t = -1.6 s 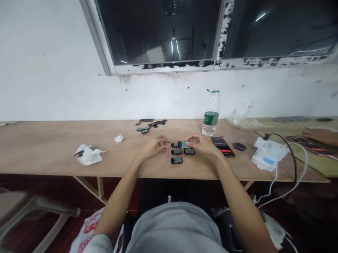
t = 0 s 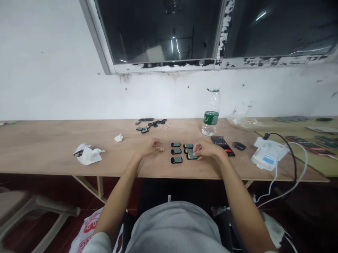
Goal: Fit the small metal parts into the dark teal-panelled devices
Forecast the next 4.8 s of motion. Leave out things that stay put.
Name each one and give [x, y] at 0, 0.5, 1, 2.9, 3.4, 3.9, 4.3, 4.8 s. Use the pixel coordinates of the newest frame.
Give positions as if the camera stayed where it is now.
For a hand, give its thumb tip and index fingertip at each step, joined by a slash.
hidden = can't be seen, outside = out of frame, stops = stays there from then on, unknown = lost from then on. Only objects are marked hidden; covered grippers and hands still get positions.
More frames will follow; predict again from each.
left hand: [165, 149]/[162, 145] [160, 153]/[159, 150] [157, 154]/[158, 152] unknown
right hand: [191, 157]/[195, 153] [187, 152]/[186, 151] [177, 164]/[178, 158] [177, 158]/[178, 159] [178, 151]/[177, 152] unknown

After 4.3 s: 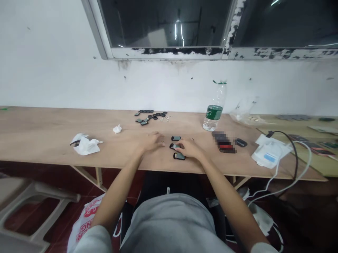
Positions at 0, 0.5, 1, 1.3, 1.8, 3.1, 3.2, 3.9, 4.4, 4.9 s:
dark teal-panelled device: [175, 147] [176, 144] [178, 139] [176, 140] [176, 149] stops
left hand: [165, 144]/[164, 138] [168, 143]/[169, 141] [173, 138]/[174, 138] [175, 144]/[171, 138] [161, 146]/[161, 142] [171, 140]/[173, 138] [170, 139]/[172, 139] [151, 145]/[152, 142] [141, 144]/[147, 144] [145, 143]/[148, 144]
right hand: [176, 148]/[177, 148] [178, 144]/[176, 141] [177, 138]/[176, 136] [176, 142]/[174, 139] [178, 146]/[177, 146] [177, 140]/[175, 138] [176, 140]/[175, 138] [178, 141]/[177, 139] [177, 142]/[176, 140] [176, 143]/[174, 141]

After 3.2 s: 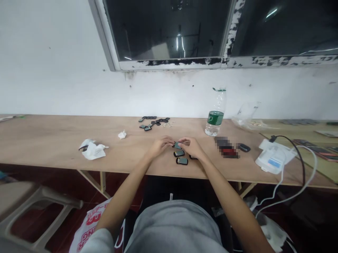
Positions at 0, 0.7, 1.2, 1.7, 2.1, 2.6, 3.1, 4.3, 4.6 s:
small metal part: hidden hidden hidden [151, 148] [166, 145] [172, 142] hidden hidden hidden
left hand: [173, 144]/[175, 144] [154, 149]/[155, 147] [145, 148]/[150, 148] [148, 148]/[151, 149] [164, 145]/[165, 144] [169, 143]/[172, 144] [174, 144]/[173, 144] [187, 161]/[187, 159] [186, 164]/[187, 159]
right hand: [179, 145]/[178, 142] [180, 146]/[179, 144] [180, 147]/[178, 145] [179, 148]/[177, 146] [178, 145]/[178, 143] [178, 142]/[178, 141] [177, 142]/[176, 141] [186, 147]/[179, 147] [186, 148]/[179, 149]

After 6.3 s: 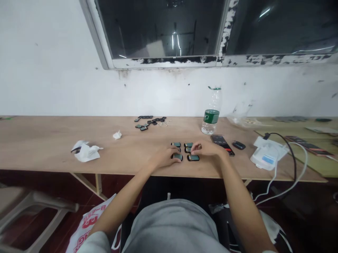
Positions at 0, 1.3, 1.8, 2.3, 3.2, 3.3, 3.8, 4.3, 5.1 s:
dark teal-panelled device: [188, 145] [195, 143] [179, 143] [177, 140] [189, 141] [192, 141] [188, 144] stops
left hand: [181, 160]/[182, 155] [170, 148]/[170, 148] [174, 143]/[179, 141] [168, 143]/[177, 141] [163, 138]/[167, 138] [160, 142]/[165, 141] [162, 151]/[166, 147] [165, 148]/[166, 145] [165, 149]/[166, 147]
right hand: [191, 154]/[192, 154] [197, 146]/[193, 142] [179, 142]/[176, 140] [178, 139]/[176, 138] [190, 139]/[190, 138] [194, 140]/[195, 139] [192, 144]/[189, 142] [191, 145]/[188, 146] [190, 151]/[192, 150]

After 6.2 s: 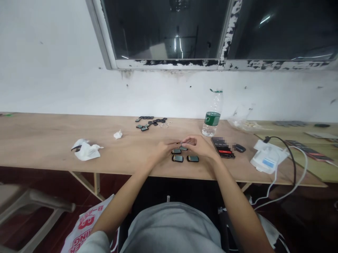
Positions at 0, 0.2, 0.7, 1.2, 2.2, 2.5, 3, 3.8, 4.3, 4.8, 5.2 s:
dark teal-panelled device: [193, 159] [193, 159] [193, 159] [193, 159] [192, 158] [192, 159] [188, 150] [184, 143] [184, 147] [197, 158] [193, 158]
dark teal-panelled device: [183, 148] [184, 147] [184, 146] [194, 150] [191, 152] stops
left hand: [174, 147]/[182, 146] [174, 146]/[182, 146] [175, 148]/[183, 144] [162, 142]/[164, 141] [164, 152]/[165, 150] [164, 152]/[164, 151] [167, 143]/[171, 144] [172, 145]/[181, 144] [175, 146]/[180, 143] [158, 149]/[161, 144] [158, 153]/[161, 146]
right hand: [182, 145]/[182, 144] [183, 144]/[183, 143] [182, 143]/[183, 143] [193, 148]/[194, 148] [194, 161]/[192, 156] [194, 164]/[194, 157] [186, 151]/[186, 149] [182, 145]/[181, 142] [184, 146]/[183, 145] [195, 159]/[197, 155] [192, 155]/[192, 153]

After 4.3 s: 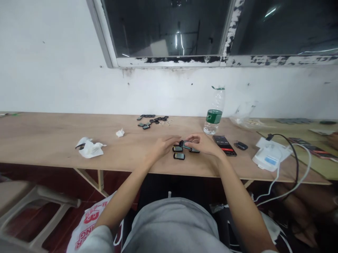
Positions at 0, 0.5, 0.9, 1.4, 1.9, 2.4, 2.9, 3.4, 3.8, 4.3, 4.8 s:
dark teal-panelled device: [186, 145] [198, 156] [194, 155] [194, 155] [194, 154] [194, 154] [194, 154] hidden hidden hidden hidden
dark teal-panelled device: [179, 155] [179, 155] [179, 155] [179, 157] [181, 140] [181, 139] [181, 139] [180, 157] stops
left hand: [176, 143]/[182, 140] [159, 147]/[162, 142] [160, 150]/[163, 144] [163, 144]/[165, 142] [176, 144]/[180, 143] [168, 142]/[180, 141] [171, 143]/[180, 142] [161, 135]/[163, 137] [157, 149]/[159, 144] [163, 147]/[162, 143] [179, 160]/[182, 159]
right hand: [185, 144]/[185, 142] [197, 156]/[199, 152] [193, 152]/[194, 150] [181, 159]/[182, 155] [180, 140]/[179, 139] [180, 140]/[180, 139] [180, 140]/[181, 139] [180, 156]/[180, 155] [182, 149]/[180, 150] [181, 150]/[179, 150] [182, 150]/[177, 151]

